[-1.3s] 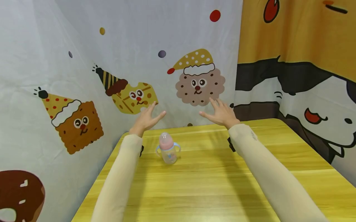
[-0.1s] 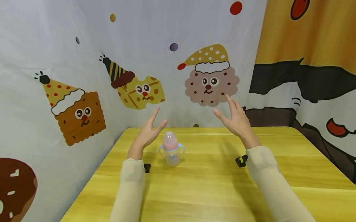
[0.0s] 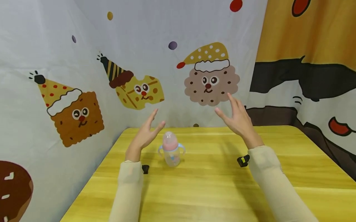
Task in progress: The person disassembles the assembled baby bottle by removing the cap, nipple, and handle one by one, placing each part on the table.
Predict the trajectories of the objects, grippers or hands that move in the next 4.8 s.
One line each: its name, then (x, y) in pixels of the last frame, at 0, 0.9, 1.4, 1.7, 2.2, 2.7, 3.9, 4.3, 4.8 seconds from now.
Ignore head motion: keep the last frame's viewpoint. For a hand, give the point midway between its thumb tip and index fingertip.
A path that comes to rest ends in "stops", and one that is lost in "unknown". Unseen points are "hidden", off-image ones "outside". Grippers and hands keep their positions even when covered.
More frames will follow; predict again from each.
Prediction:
clear baby bottle body: (172, 158) (172, 158) (172, 158) (172, 158) (173, 158) (172, 156) (182, 139) (184, 138) (188, 138)
clear dome bottle cap: (169, 137) (169, 137) (169, 137) (169, 137) (170, 138) (175, 135) (203, 124) (206, 126) (209, 125)
pink collar with nipple and straw: (170, 144) (170, 144) (170, 144) (170, 144) (171, 145) (174, 142) (195, 129) (197, 131) (200, 130)
light blue bottle handle ring: (171, 149) (171, 149) (171, 149) (171, 149) (172, 150) (174, 148) (189, 131) (191, 132) (195, 133)
left hand: (162, 114) (166, 135) (167, 140) (168, 146) (173, 150) (176, 147) (190, 137) (192, 137) (196, 139)
right hand: (223, 99) (229, 102) (231, 105) (231, 104) (230, 104) (228, 103) (201, 121) (200, 126) (201, 128)

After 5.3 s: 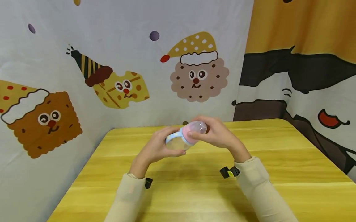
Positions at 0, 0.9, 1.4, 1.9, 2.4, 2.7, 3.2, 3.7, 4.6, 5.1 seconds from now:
clear baby bottle body: (176, 144) (177, 144) (172, 141) (170, 138) (170, 137) (170, 138) (171, 139) (175, 141) (180, 144) (180, 145)
clear dome bottle cap: (198, 128) (207, 119) (219, 120) (221, 138) (221, 141) (222, 142) (223, 145) stops
pink collar with nipple and straw: (189, 134) (189, 134) (183, 128) (181, 126) (180, 125) (181, 125) (181, 126) (186, 129) (193, 134) (193, 135)
light blue bottle handle ring: (183, 136) (182, 138) (177, 134) (174, 131) (175, 131) (175, 131) (176, 132) (180, 134) (186, 137) (186, 137)
left hand: (185, 142) (184, 143) (178, 139) (175, 137) (175, 136) (176, 136) (177, 137) (181, 139) (187, 143) (188, 144)
right hand: (190, 131) (201, 120) (216, 120) (221, 138) (223, 142) (222, 144) (218, 136) (203, 126) (193, 134) (191, 137)

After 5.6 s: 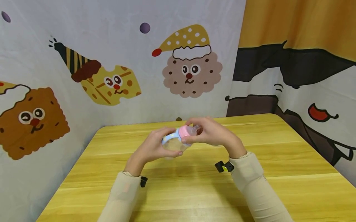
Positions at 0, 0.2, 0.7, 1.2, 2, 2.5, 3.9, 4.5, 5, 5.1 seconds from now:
right hand: (184, 137) (185, 137) (185, 133) (186, 132) (189, 138) (189, 123) (187, 128) (188, 130) (191, 129) (191, 129)

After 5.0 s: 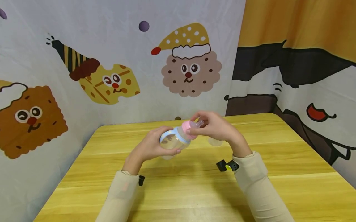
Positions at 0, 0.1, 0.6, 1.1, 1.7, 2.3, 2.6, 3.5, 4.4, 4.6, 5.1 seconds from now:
pink collar with nipple and straw: (190, 129) (190, 129) (191, 128) (193, 121) (198, 112) (200, 115) (202, 120) (206, 130) (203, 131) stops
right hand: (190, 129) (191, 129) (192, 129) (193, 121) (199, 113) (200, 117) (201, 121) (206, 131) (203, 132) (203, 131) (203, 129)

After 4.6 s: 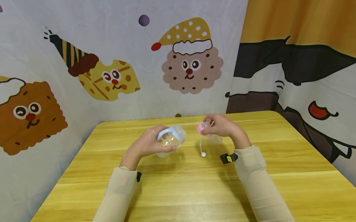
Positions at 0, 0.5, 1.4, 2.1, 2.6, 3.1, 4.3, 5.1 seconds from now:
clear baby bottle body: (169, 139) (169, 139) (169, 139) (171, 138) (170, 137) (167, 131) stops
pink collar with nipple and straw: (204, 128) (203, 128) (199, 133) (199, 133) (199, 133) hidden hidden (200, 133)
light blue bottle handle ring: (175, 133) (176, 134) (176, 132) (177, 131) (176, 130) (171, 124) (172, 118) (181, 101)
left hand: (175, 140) (175, 140) (175, 139) (176, 138) (176, 138) (172, 131) (169, 129) (169, 129)
right hand: (204, 128) (203, 126) (200, 130) (200, 130) (200, 126) (182, 133) (180, 128) (188, 119)

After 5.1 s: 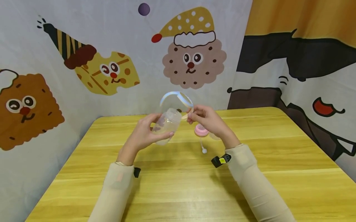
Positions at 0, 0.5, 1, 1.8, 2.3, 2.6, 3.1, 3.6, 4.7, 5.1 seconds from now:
clear baby bottle body: (166, 125) (165, 125) (165, 124) (164, 124) (163, 123) (163, 123) (163, 123) (162, 123) (159, 123) (154, 123)
light blue bottle handle ring: (182, 97) (190, 91) (186, 99) (182, 117) (180, 124) (179, 127) stops
left hand: (170, 126) (169, 126) (168, 125) (167, 124) (167, 123) (167, 123) (167, 123) (167, 123) (162, 121) (158, 121)
right hand: (189, 115) (196, 110) (194, 115) (189, 127) (189, 132) (189, 133) (189, 135) (190, 128) (198, 111) (199, 112)

